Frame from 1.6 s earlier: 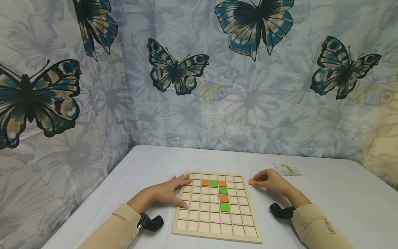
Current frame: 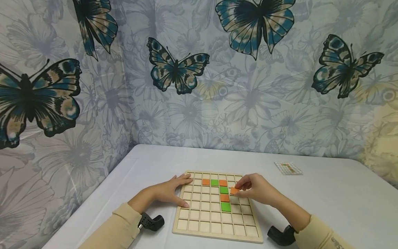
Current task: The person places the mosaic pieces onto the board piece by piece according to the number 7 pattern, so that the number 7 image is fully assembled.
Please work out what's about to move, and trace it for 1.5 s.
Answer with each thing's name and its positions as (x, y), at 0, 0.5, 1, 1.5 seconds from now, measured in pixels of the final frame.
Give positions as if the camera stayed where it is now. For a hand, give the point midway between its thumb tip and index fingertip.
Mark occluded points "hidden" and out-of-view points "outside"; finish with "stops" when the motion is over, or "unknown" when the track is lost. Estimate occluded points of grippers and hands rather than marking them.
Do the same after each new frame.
orange square mosaic tile: (234, 191) (229, 201) (227, 209) (226, 215)
right hand: (240, 194) (234, 203) (232, 212) (231, 217)

